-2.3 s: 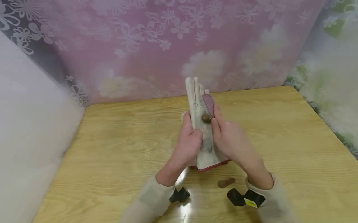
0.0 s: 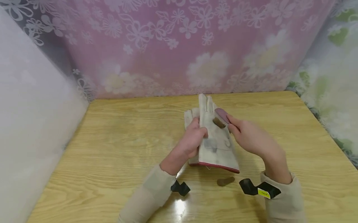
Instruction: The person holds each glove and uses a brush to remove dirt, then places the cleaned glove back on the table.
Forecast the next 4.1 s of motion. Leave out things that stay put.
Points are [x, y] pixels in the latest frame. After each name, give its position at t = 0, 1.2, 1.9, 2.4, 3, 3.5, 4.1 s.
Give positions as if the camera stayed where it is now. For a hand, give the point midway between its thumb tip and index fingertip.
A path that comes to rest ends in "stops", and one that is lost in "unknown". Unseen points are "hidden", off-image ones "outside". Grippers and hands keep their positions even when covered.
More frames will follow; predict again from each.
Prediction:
white work glove with red cuff trim and gray stains: [216, 136] [221, 136] [220, 141] [215, 135] [181, 115] [167, 125] [170, 137]
pink scrub brush: [223, 117] [229, 122] [235, 122] [240, 124] [243, 120] [244, 116] [245, 114]
brown dirt clump: [219, 123] [222, 118] [229, 123] [234, 126] stops
left hand: [211, 125] [212, 123] [216, 125] [209, 120] [174, 104] [161, 114] [159, 128]
right hand: [229, 120] [238, 124] [240, 123] [245, 132] [248, 127] [249, 121] [251, 119]

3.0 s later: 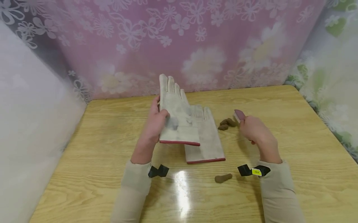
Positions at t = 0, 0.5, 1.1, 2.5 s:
white work glove with red cuff trim and gray stains: [176, 113] [164, 124] [167, 136] [165, 137]
left hand: [169, 103] [157, 113] [155, 127] [152, 130]
right hand: [245, 124] [246, 118] [248, 115] [252, 127]

